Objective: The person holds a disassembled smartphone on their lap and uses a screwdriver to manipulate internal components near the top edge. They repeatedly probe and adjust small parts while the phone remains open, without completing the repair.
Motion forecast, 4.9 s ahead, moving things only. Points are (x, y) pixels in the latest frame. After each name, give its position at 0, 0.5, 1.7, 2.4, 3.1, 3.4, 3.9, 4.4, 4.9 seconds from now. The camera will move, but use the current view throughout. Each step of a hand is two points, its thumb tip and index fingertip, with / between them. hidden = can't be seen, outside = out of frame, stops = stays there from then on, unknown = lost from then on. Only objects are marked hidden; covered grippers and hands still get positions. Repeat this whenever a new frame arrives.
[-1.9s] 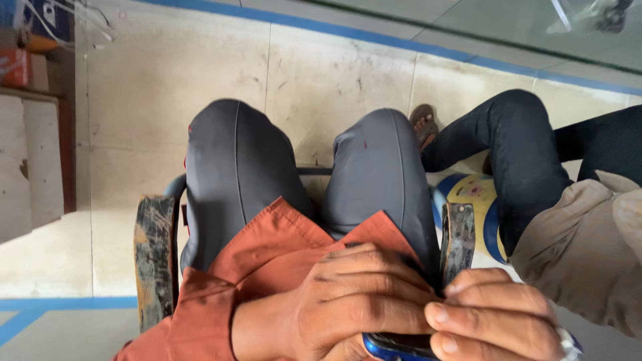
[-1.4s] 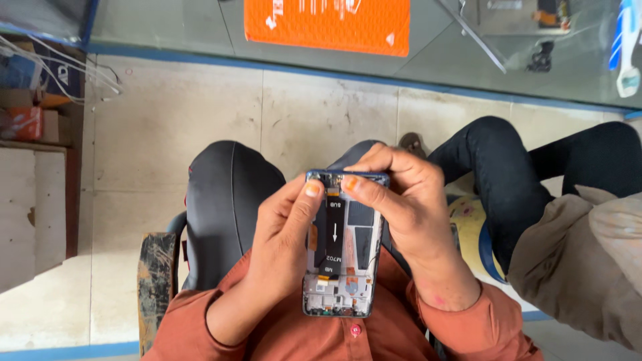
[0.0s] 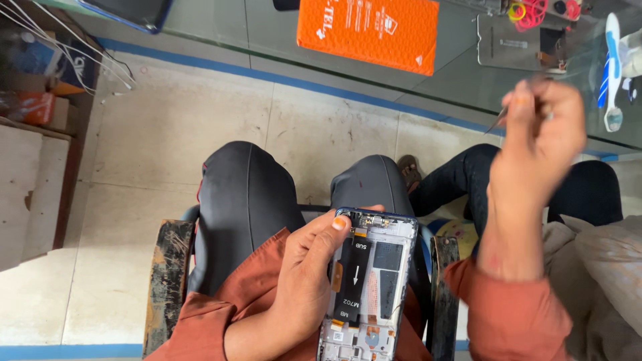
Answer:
opened blue smartphone: (366, 291) (379, 299) (383, 300) (383, 300) (385, 300) (384, 300) (385, 299) (384, 301) (388, 305)
metal tweezers: (514, 105) (523, 281) (431, 288) (433, 287) (409, 289) (406, 288) (406, 283) (513, 277) (450, 225)
left hand: (343, 222)/(379, 216) (361, 243)/(388, 240) (361, 248)/(389, 242) (373, 267)/(390, 246) (384, 264)/(394, 244) (382, 263)/(394, 239) (380, 261)/(397, 239) (374, 260)/(394, 242) (380, 266)/(398, 247)
right hand: (519, 92)/(522, 96) (487, 265)/(521, 233) (426, 292)/(443, 287) (437, 292)/(443, 284) (409, 305)/(424, 293) (407, 314)/(419, 296) (405, 311)/(419, 292) (519, 286)/(522, 261) (416, 264)/(411, 238)

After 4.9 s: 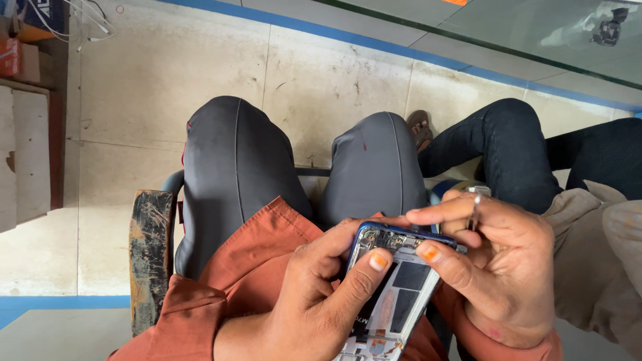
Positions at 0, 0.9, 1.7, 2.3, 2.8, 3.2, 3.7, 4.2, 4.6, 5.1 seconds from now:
opened blue smartphone: (387, 300) (391, 301) (396, 302) (396, 303) (394, 304) (395, 309) (393, 306) (387, 301) (390, 298) (385, 287)
metal tweezers: (475, 213) (490, 249) (487, 271) (481, 271) (479, 272) (484, 278) (481, 275) (476, 266) (481, 233) (488, 195)
left hand: (380, 256)/(403, 232) (370, 251)/(395, 267) (382, 257)/(395, 269) (378, 260)/(389, 274) (381, 262)/(391, 273) (369, 265)/(375, 294) (375, 254)/(384, 276) (362, 242)/(380, 219) (369, 225)/(393, 210) (368, 214)/(406, 189)
right hand: (424, 252)/(418, 221) (420, 261)/(430, 236) (436, 258)/(442, 228) (426, 260)/(435, 232) (415, 256)/(430, 231) (418, 273)/(432, 241) (412, 263)/(426, 232) (403, 253)/(409, 230) (418, 237)/(419, 221) (421, 212)/(415, 209)

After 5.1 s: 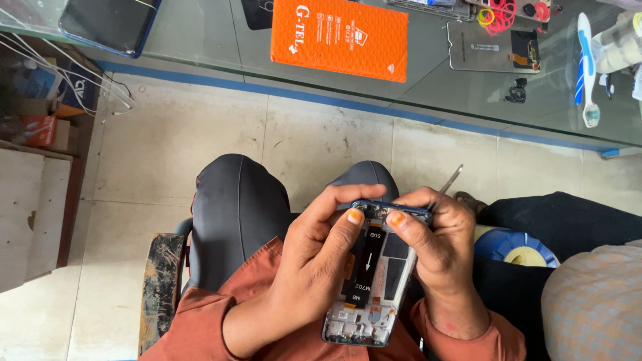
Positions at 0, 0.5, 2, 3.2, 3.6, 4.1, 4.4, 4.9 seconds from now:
opened blue smartphone: (375, 273) (369, 272) (358, 252) (377, 258) (376, 260) (371, 261) (364, 267) (361, 259)
metal tweezers: (437, 198) (442, 214) (438, 66) (469, 61) stops
left hand: (357, 214)/(381, 196) (358, 212)/(377, 203) (335, 189)/(349, 202) (363, 209)/(376, 204) (360, 206)/(377, 197) (361, 204)/(374, 209) (356, 205)/(358, 224) (356, 197)/(358, 218)
right hand: (398, 218)/(394, 217) (390, 219)/(395, 206) (420, 80)/(423, 66) (395, 202)/(392, 186) (398, 203)/(397, 185) (383, 213)/(393, 189) (377, 219)/(388, 193) (378, 217)/(382, 189)

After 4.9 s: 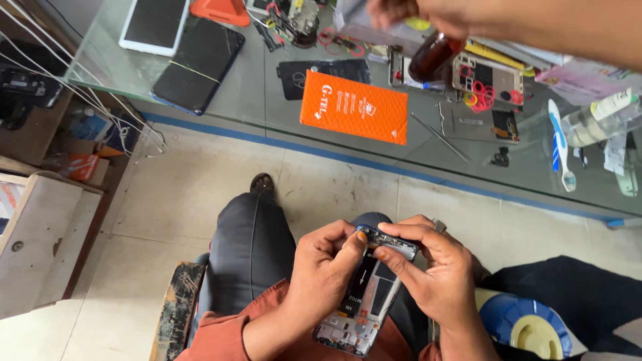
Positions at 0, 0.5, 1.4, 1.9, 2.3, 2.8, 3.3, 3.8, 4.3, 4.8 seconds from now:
opened blue smartphone: (363, 289) (362, 277) (343, 287) (340, 275) (338, 271) (344, 272) (347, 280) (352, 282) stops
black and silver precision screwdriver: hidden (444, 95) (444, 95) (444, 95) (444, 95) (405, 95) (447, 154) (407, 216) (408, 220) (415, 224)
left hand: (361, 234)/(363, 253) (354, 228)/(364, 238) (339, 226)/(335, 245) (336, 217)/(336, 236) (328, 211)/(328, 231) (329, 213)/(330, 234) (331, 221)/(332, 240) (334, 241)/(336, 255) (340, 240)/(343, 247) (349, 248)/(354, 244)
right hand: (379, 253)/(384, 229) (380, 238)/(379, 217) (359, 243)/(359, 222) (364, 236)/(369, 206) (419, 171)/(420, 155) (405, 108)/(415, 109) (454, 177)/(465, 143) (384, 253)/(387, 231) (375, 241)/(381, 237) (376, 244)/(383, 242)

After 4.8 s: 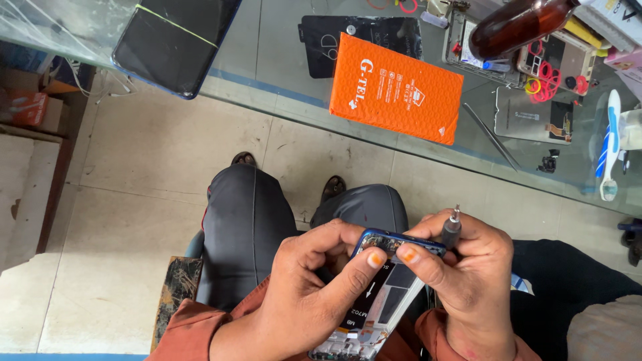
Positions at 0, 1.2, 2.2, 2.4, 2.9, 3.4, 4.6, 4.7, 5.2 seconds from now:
opened blue smartphone: (378, 296) (381, 301) (381, 274) (368, 246) (328, 180) (320, 177) (320, 175) (318, 173) (313, 169)
black and silver precision screwdriver: (450, 233) (456, 241) (452, 212) (431, 175) (435, 48) outside outside outside outside
left hand: (379, 258)/(382, 253) (369, 259)/(396, 239) (375, 228)/(388, 221) (357, 193)/(372, 190) (313, 132)/(327, 129) (300, 133)/(313, 127) (295, 139)/(305, 133) (294, 137)/(304, 130) (291, 132)/(301, 128)
right hand: (401, 249)/(407, 245) (403, 258)/(413, 248) (402, 230)/(406, 224) (410, 201)/(400, 174) (451, 69)/(437, 53) outside outside stops

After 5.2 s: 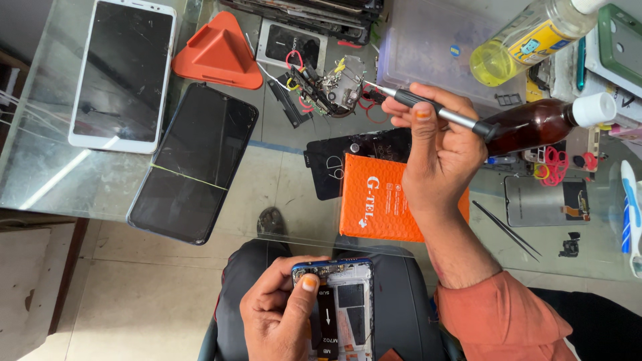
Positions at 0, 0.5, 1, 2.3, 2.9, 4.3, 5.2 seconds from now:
black and silver precision screwdriver: (433, 108) (427, 104) (428, 102) (429, 103) (430, 96) (434, 95) (435, 93)
right hand: (419, 104)/(415, 93) (416, 101)/(413, 84) (418, 101)/(415, 86) (416, 101)/(415, 81) (427, 92)/(417, 76) (441, 90)/(419, 81) (443, 89)/(421, 80)

